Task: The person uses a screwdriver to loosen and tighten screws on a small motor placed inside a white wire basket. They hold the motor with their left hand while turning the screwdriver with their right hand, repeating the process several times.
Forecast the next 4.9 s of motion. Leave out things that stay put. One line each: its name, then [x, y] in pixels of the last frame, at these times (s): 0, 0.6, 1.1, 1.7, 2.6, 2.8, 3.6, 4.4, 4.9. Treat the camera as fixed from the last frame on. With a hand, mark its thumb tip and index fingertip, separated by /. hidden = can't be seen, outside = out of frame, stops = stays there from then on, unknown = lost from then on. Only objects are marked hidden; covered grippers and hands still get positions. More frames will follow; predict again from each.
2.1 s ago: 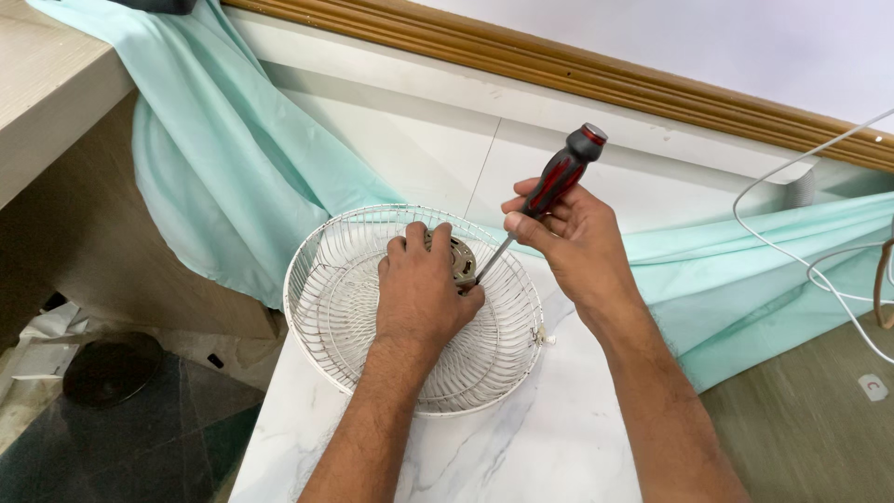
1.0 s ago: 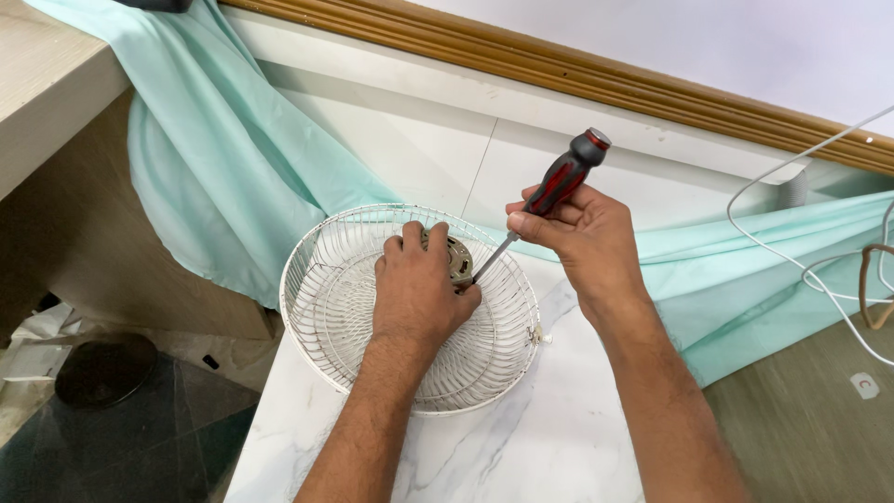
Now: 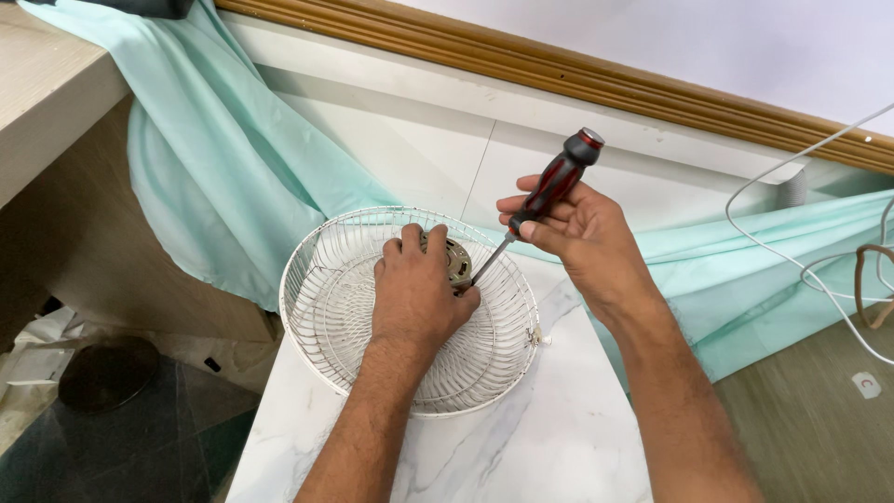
right hand: [517, 229]/[520, 186] [516, 223]/[529, 192] [522, 225]/[521, 192] [514, 225]/[523, 197] [508, 227]/[514, 187] [500, 227]/[521, 195] [505, 224]/[521, 198] [506, 225]/[521, 200] [498, 221]/[505, 190]

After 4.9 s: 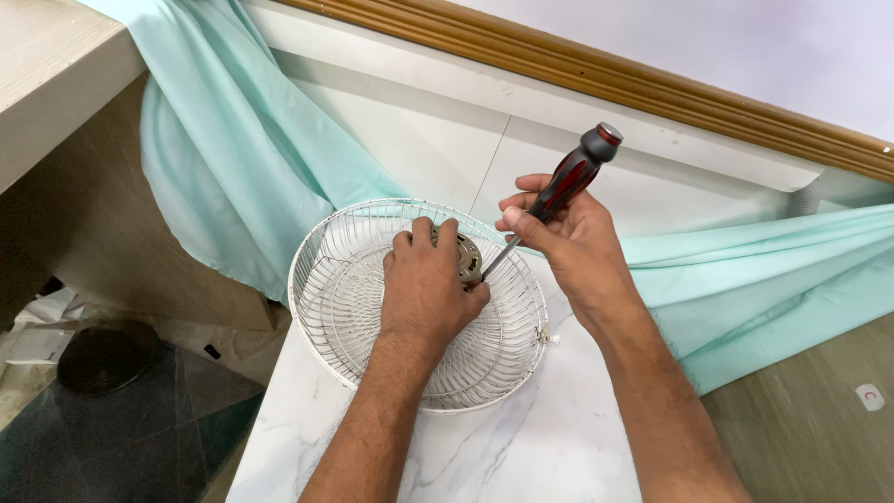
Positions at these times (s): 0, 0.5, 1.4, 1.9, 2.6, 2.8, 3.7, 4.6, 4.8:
red and black screwdriver: [552, 196] [552, 199] [543, 198] [540, 196] [548, 195] [557, 202] [554, 201] [544, 193] [520, 189]
left hand: [478, 295]/[448, 230] [478, 294]/[449, 230] [479, 295]/[448, 229] [478, 296]/[447, 229] [480, 296]/[449, 230] [480, 296]/[448, 233] [477, 297]/[446, 231] [500, 286]/[460, 244] [490, 272]/[473, 254]
right hand: [512, 217]/[520, 187] [525, 223]/[524, 186] [518, 235]/[511, 190] [509, 232]/[514, 198] [523, 224]/[529, 193] [525, 219]/[534, 188] [526, 225]/[533, 193] [508, 212]/[517, 192] [495, 214]/[501, 197]

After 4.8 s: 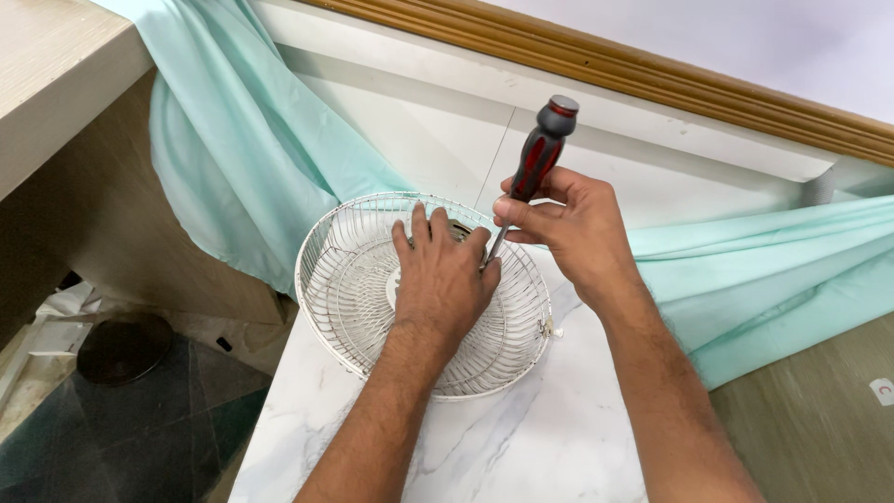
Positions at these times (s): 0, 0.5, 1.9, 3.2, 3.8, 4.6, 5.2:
red and black screwdriver: [527, 179] [525, 175] [544, 187] [551, 178] [555, 189] [576, 202] [580, 200]
left hand: [496, 263]/[480, 245] [495, 262]/[481, 249] [318, 290]/[294, 230] [497, 309]/[468, 231] [485, 291]/[476, 232] [482, 292]/[475, 230] [472, 299]/[477, 227]
right hand: [501, 204]/[507, 187] [507, 199]/[512, 170] [515, 188]/[520, 190] [531, 187]/[521, 174] [528, 213]/[545, 187] [544, 209]/[559, 184] [540, 218]/[559, 199]

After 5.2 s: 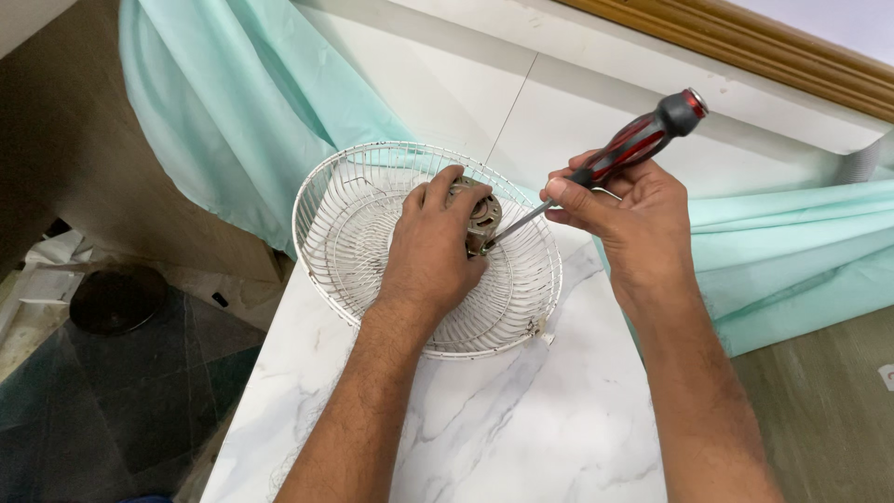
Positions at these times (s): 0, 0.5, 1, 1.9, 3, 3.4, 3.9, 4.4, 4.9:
red and black screwdriver: [601, 165] [599, 167] [587, 158] [595, 161] [579, 149] [587, 155] [593, 158] [564, 135] [580, 135]
left hand: [476, 270]/[485, 192] [462, 267]/[487, 192] [464, 269]/[486, 195] [475, 277]/[489, 190] [470, 279]/[490, 191] [461, 269]/[488, 193] [467, 276]/[489, 191] [482, 266]/[491, 197] [530, 225]/[506, 186]
right hand: [556, 184]/[577, 164] [564, 179]/[579, 144] [557, 187]/[569, 147] [553, 181]/[570, 153] [546, 180]/[558, 143] [550, 187]/[556, 144] [548, 179]/[563, 155] [527, 160]/[540, 135] [541, 150]/[549, 123]

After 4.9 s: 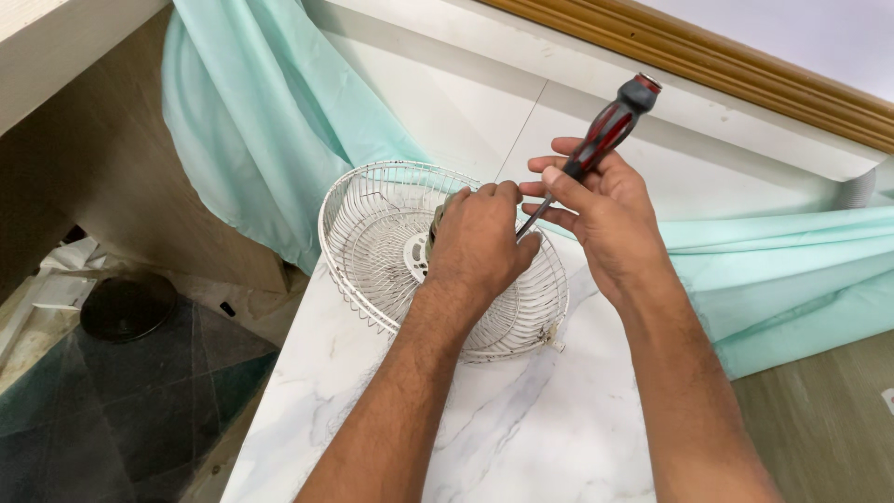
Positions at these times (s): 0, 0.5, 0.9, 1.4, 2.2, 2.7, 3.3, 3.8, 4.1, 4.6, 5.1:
left hand: [534, 241]/[511, 204] [521, 245]/[508, 218] [517, 250]/[506, 236] [496, 263]/[506, 240] [488, 266]/[502, 214] stops
right hand: [548, 171]/[554, 145] [552, 189]/[561, 153] [553, 188]/[561, 151] [549, 194]/[565, 166] [554, 190]/[564, 161] [553, 189]/[563, 162] [552, 195]/[563, 160] [543, 195]/[562, 161] [549, 193]/[568, 171] [558, 187]/[565, 162] [552, 192]/[563, 164]

